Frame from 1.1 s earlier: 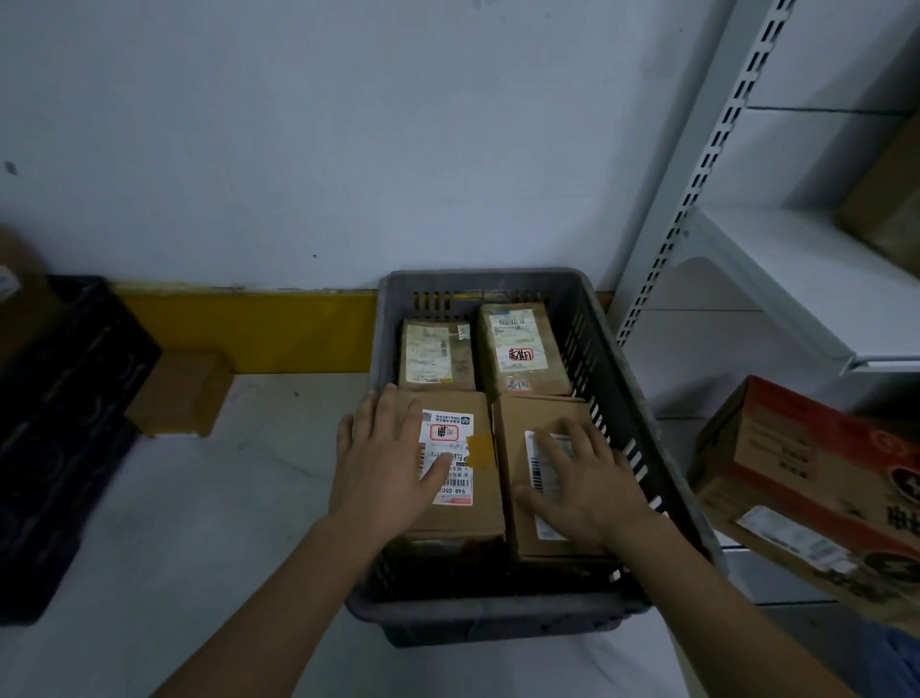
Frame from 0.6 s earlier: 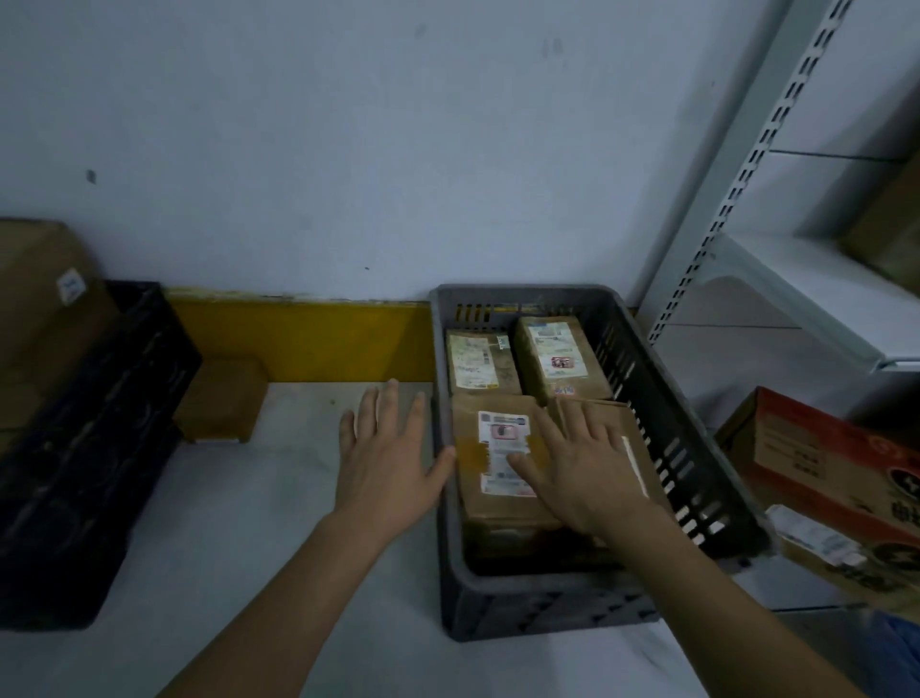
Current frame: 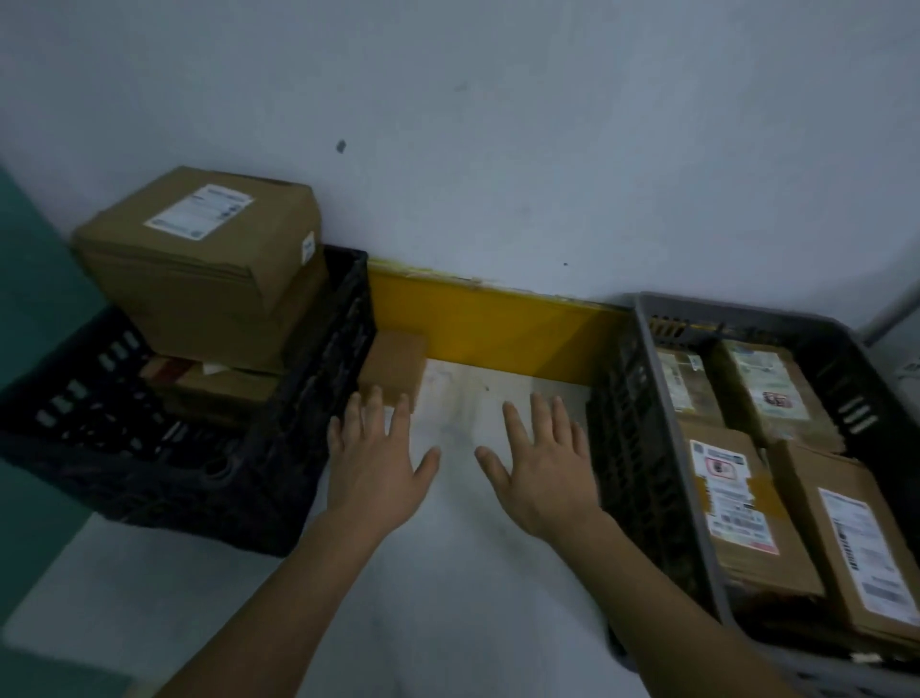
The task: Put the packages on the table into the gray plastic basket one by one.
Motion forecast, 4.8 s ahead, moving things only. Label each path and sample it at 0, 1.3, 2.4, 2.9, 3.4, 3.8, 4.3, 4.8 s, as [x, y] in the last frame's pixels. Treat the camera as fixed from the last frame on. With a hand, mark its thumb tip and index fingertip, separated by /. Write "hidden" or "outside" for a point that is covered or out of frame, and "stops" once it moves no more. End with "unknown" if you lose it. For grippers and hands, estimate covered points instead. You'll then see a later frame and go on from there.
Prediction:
small cardboard box with blue-and-white label: [392, 368] [396, 366] [481, 353] [529, 363] [836, 439] outside outside outside
left hand: [435, 446]/[400, 396] [420, 395]/[398, 368] [484, 373]/[448, 317] [518, 369]/[490, 319] [733, 444]/[680, 380] [751, 488]/[713, 428] [733, 502]/[693, 444] [737, 495]/[702, 437]
right hand: [480, 446]/[511, 400] [456, 412]/[483, 388] [458, 406]/[517, 366] [484, 429]/[579, 370] [767, 503]/[880, 451] [894, 525]/outside [919, 528]/outside [913, 523]/outside

